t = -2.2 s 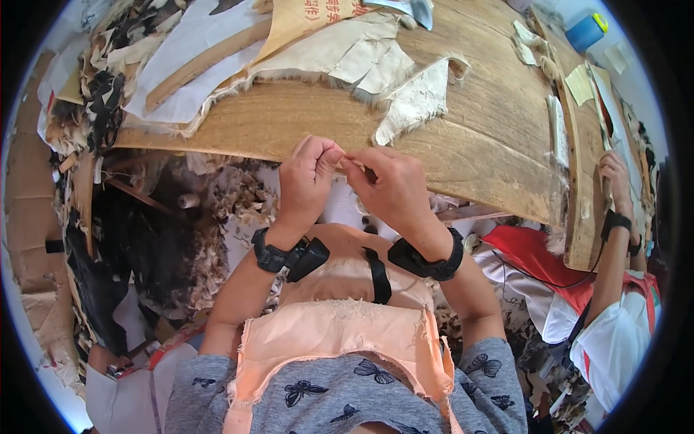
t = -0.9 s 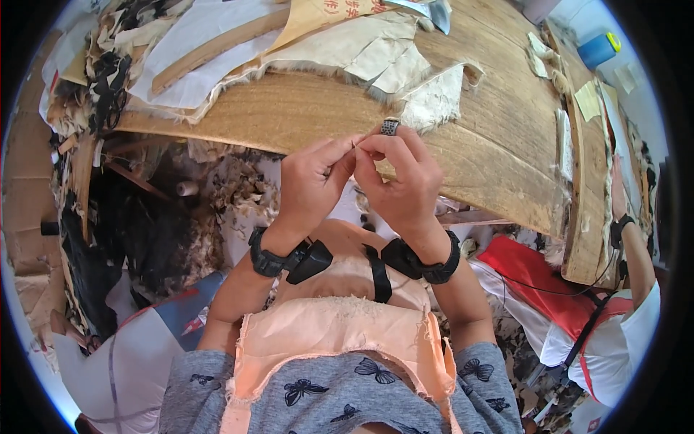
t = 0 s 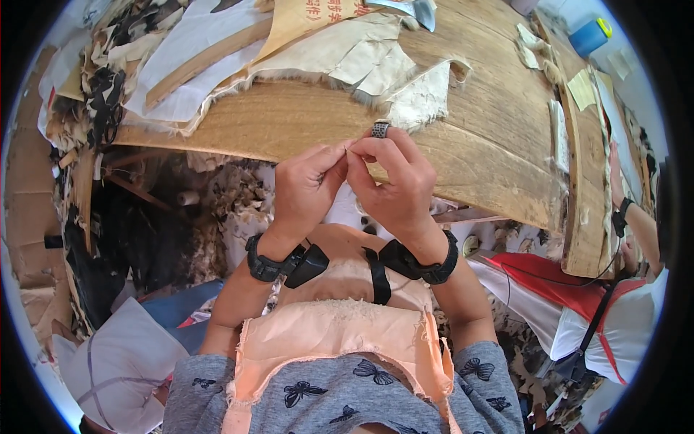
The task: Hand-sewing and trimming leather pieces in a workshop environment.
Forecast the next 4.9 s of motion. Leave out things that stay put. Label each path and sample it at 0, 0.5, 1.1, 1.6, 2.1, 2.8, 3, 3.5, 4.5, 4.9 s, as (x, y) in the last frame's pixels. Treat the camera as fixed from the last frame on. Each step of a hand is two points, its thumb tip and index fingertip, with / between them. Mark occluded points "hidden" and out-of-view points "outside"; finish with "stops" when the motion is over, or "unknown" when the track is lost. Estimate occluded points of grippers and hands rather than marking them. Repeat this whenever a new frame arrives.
needle with white thread: (346, 150) (347, 150) (330, 136) (351, 145) (346, 134) (232, 148) (248, 148) (257, 143) (391, 127) (294, 149)
left hand: (347, 159)/(353, 139) (344, 159)/(350, 146) (318, 155)/(325, 145) (332, 159)/(335, 156) (313, 149)/(316, 164) (122, 220)/(129, 225) (144, 213)/(152, 220) (162, 190)/(168, 196) (294, 100)/(293, 93) (381, 118)/(375, 118)
right hand: (357, 156)/(359, 147) (363, 147)/(362, 139) (425, 113)/(425, 84) (379, 139)/(380, 133) (521, 83)/(509, 74) (548, 78)/(538, 71) (537, 71)/(526, 65) (564, 80)/(556, 71) (486, 51)/(477, 48) (442, 72)/(443, 66)

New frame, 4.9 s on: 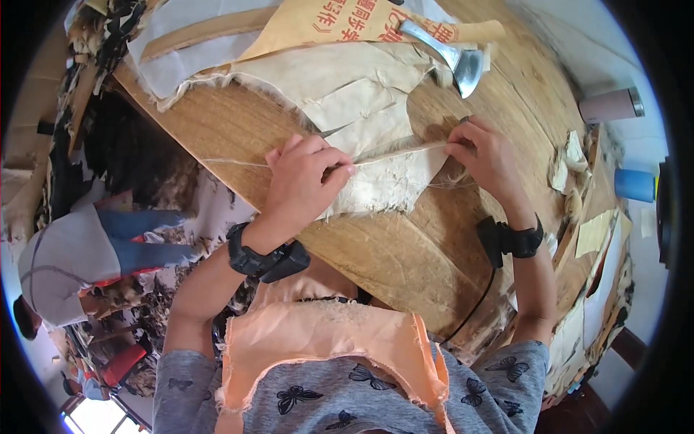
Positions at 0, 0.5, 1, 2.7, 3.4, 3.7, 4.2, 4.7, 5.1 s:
needle with white thread: (252, 164) (239, 164) (258, 166) (383, 140) (385, 143) (389, 144) (381, 153) (370, 144) (428, 144)
triangular cream leather piece: (388, 181) (377, 174) (392, 172) (389, 167) (389, 167) (380, 171) (377, 168) (379, 172) (389, 162)
left hand: (348, 172)/(343, 168) (335, 167)/(327, 165) (367, 157)/(367, 140) (369, 152)/(369, 151) (364, 154)/(368, 144) (362, 155)/(367, 145) (364, 148)/(367, 142) stops
right hand: (450, 148)/(456, 141) (439, 130)/(446, 127) (411, 141)/(408, 128) (403, 132)/(397, 125) (396, 131)/(393, 128) (392, 143)/(385, 120) (397, 154)/(375, 113) (392, 160)/(381, 150) (550, 143)/(543, 128)

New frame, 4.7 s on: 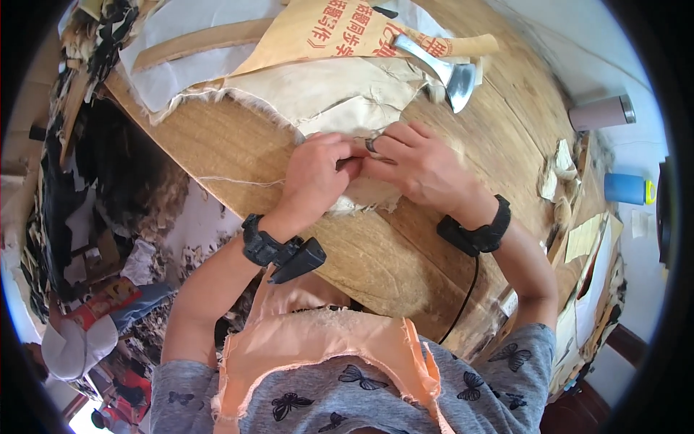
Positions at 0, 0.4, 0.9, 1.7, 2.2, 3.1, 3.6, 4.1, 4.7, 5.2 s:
needle with white thread: (363, 161) (419, 159) (482, 187) (487, 193) (502, 202) (489, 184) (492, 194) (492, 204) (489, 215) (479, 209)
triangular cream leather piece: (372, 189) (381, 177) (388, 181) (385, 183) (387, 181) (384, 180) (384, 180) (381, 181) (383, 185) (382, 176)
left hand: (357, 163)/(361, 155) (358, 162)/(359, 155) (365, 163)/(366, 157) (363, 163)/(363, 157) (359, 164)/(362, 159) (351, 162)/(371, 155) (355, 167)/(371, 157) (354, 166)/(369, 159) (366, 173)/(377, 161) (371, 163)/(375, 153)
right hand: (385, 176)/(374, 167) (540, 157)/(533, 142) (626, 213)/(626, 192) (553, 186)/(557, 182) (546, 205)/(553, 203) (443, 205)/(443, 200) (439, 225)/(440, 221) (489, 265)/(493, 258) (421, 248)/(419, 242) (391, 211)/(389, 210)

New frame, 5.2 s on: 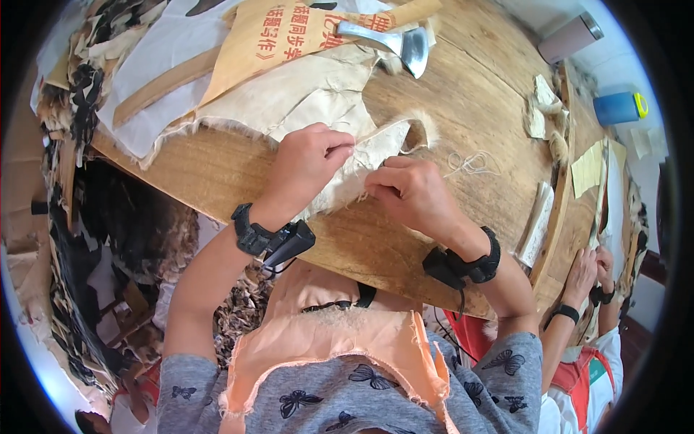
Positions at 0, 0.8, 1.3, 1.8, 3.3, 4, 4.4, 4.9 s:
needle with white thread: (464, 165) (477, 174) (421, 197) (470, 176) (516, 175) hidden hidden hidden
triangular cream leather piece: (363, 161) (372, 158) (364, 168) (360, 180) stops
white paper pattern with orange printed back: (200, 89) (200, 89) (200, 89) (200, 89) (200, 89) (208, 38) (212, 40) (263, 74)
metal knife with wide curved blade: (395, 42) (395, 42) (395, 42) (395, 42) (395, 42) (395, 42) (370, 42) (504, 72)
left hand: (348, 150)/(349, 141) (350, 167)/(344, 165) (347, 147)/(344, 143) (346, 179)/(351, 156) (341, 182)/(362, 148) (239, 57)/(233, 48) (251, 71)/(259, 79) (279, 137)/(315, 131)
right hand: (378, 191)/(376, 190) (389, 201)/(375, 198) (430, 193)/(421, 189) (378, 195)/(371, 192) (562, 203)/(559, 201) (444, 85)/(446, 80) (384, 53)/(383, 38) (493, 64)/(495, 60)

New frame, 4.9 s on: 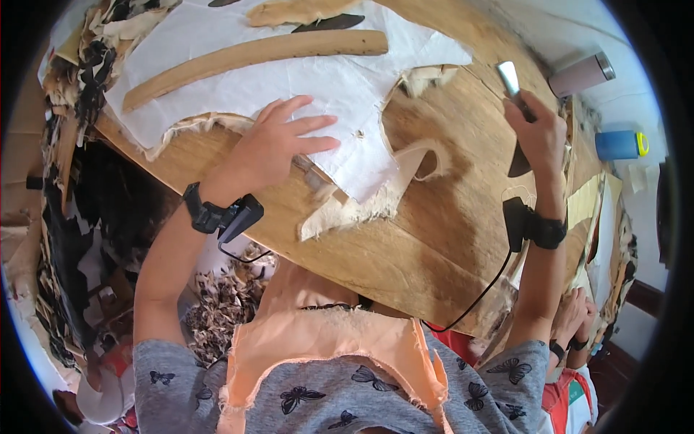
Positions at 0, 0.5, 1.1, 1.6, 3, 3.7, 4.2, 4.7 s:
triangular cream leather piece: (369, 206) (369, 206) (341, 210) stops
metal knife with wide curved blade: (520, 109) (405, 133) (380, 173) (380, 173) (378, 184) (391, 190) (392, 262) (366, 175)
cream leather offcut: hidden hidden hidden hidden (370, 236) (323, 247) (291, 209) (291, 209)
curled furry leather offcut: hidden hidden hidden hidden hidden hidden (437, 167) (410, 161)
left hand: (295, 144)/(331, 143) (327, 201)/(327, 192) (318, 189)/(315, 185) (311, 202)/(310, 201) (355, 238)/(352, 234) (309, 234)/(305, 232) (391, 244)/(387, 200) (390, 178)/(380, 164)
right hand: (511, 99)/(513, 95) (391, 119)/(364, 132) (357, 180)/(345, 181) (356, 177)/(345, 177) (353, 188)/(339, 180) (366, 198)/(353, 192) (367, 240)/(386, 215) (417, 144)/(418, 141)

